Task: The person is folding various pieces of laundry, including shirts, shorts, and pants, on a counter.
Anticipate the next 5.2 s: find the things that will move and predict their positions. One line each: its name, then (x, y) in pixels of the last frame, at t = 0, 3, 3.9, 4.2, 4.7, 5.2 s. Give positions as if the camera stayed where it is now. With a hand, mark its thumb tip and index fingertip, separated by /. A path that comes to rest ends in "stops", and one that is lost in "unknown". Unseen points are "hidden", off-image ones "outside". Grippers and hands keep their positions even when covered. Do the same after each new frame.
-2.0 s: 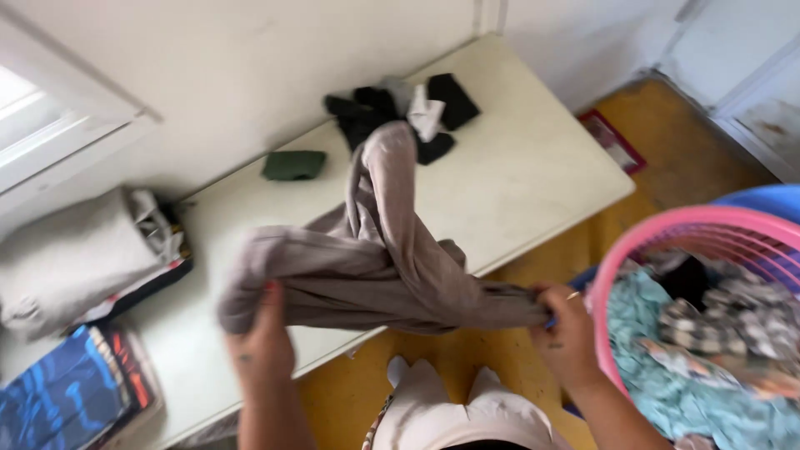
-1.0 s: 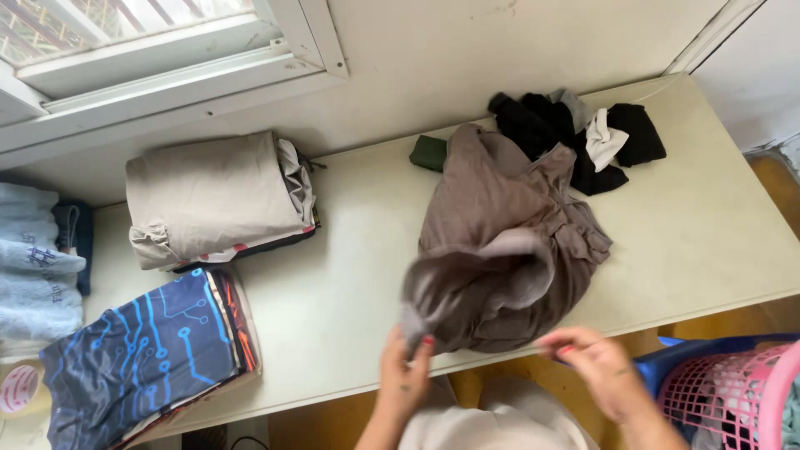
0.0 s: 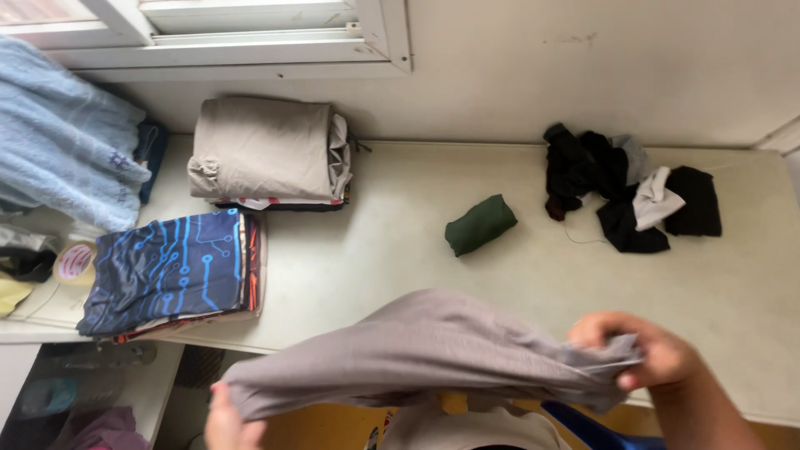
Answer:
gray-brown tank top: (431, 352) (486, 281) (512, 318) (520, 319) (513, 323) (512, 330)
left hand: (229, 375)/(255, 364) (423, 399)/(427, 389) (391, 352)/(386, 337) (398, 253)/(388, 253) (346, 260)/(355, 263) (348, 254)/(345, 248)

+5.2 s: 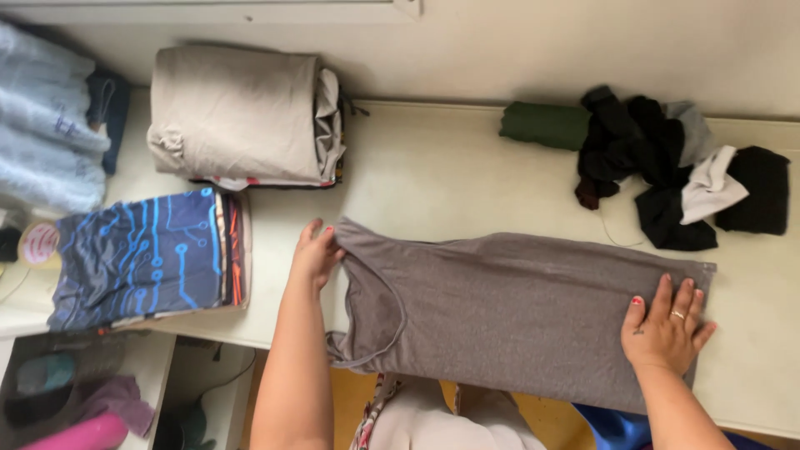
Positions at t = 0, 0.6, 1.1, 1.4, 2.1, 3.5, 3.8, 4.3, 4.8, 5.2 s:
gray-brown tank top: (512, 315) (479, 314) (454, 228) (475, 272) (483, 294) (471, 300) (475, 301) (480, 297) (472, 316) (460, 323)
left hand: (327, 227)/(324, 219) (276, 213)/(280, 205) (115, 172)/(106, 153) (274, 276)/(262, 259) (279, 296)/(270, 286) (299, 253)/(303, 261) (276, 237)/(283, 239) (427, 209)/(427, 200) (404, 314)/(408, 305) (300, 252)/(309, 240)
right hand: (639, 302)/(672, 277) (697, 273)/(709, 280) (797, 225)/outside (615, 342)/(654, 316) (629, 365)/(669, 345) (612, 230)/(612, 217) (613, 232)/(614, 217) (621, 230)/(628, 217) (636, 340)/(637, 332) (578, 326)/(596, 296)

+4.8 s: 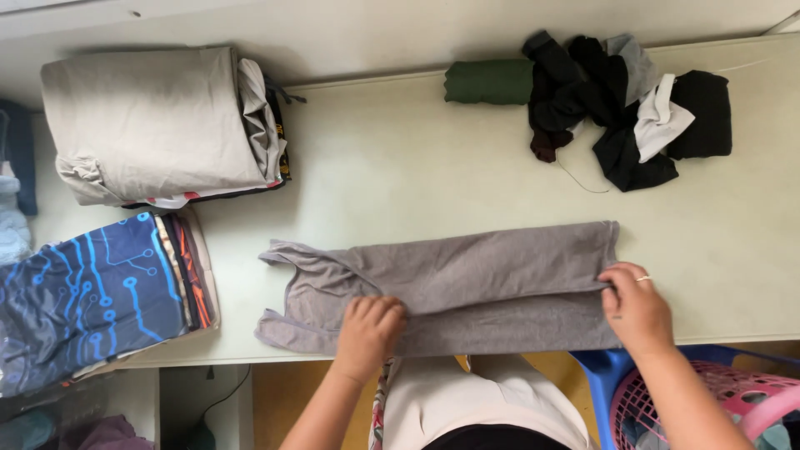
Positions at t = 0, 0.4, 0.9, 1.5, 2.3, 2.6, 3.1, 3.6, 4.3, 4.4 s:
gray-brown tank top: (456, 294) (447, 303) (453, 301) (460, 295) (458, 296) (466, 298) (511, 301) (417, 297) (432, 279) (436, 273)
left hand: (390, 307)/(391, 298) (273, 268)/(280, 253) (281, 297)/(277, 270) (351, 254)/(350, 270) (279, 279)/(275, 273) (277, 295)/(265, 285) (492, 330)/(487, 287) (367, 297)/(368, 272) (369, 278)/(330, 264) (373, 278)/(344, 262)
right hand: (614, 282)/(614, 274) (559, 280)/(570, 249) (613, 272)/(629, 250) (612, 246)/(626, 247) (586, 265)/(603, 236) (598, 277)/(616, 249) (670, 281)/(711, 274) (425, 347)/(421, 295) (477, 271)/(487, 239) (481, 271)/(503, 245)

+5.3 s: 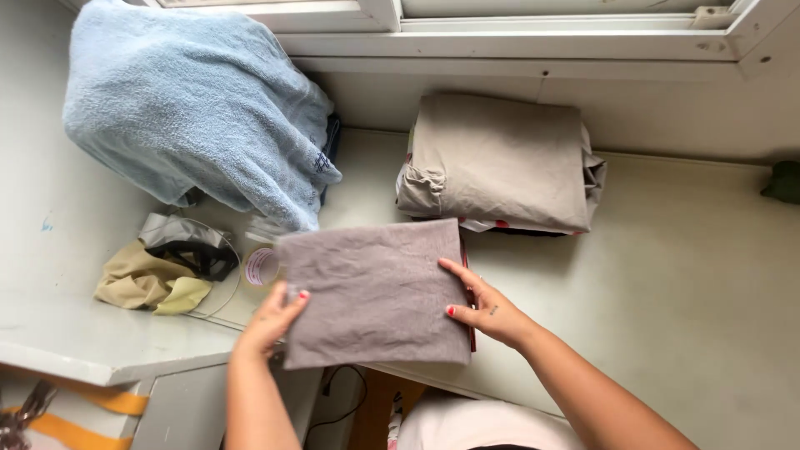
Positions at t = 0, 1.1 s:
gray-brown tank top: (372, 294) (389, 272)
left hand: (300, 292)/(297, 271) (433, 296)/(426, 269)
right hand: (454, 306)/(443, 265) (572, 344)/(597, 313)

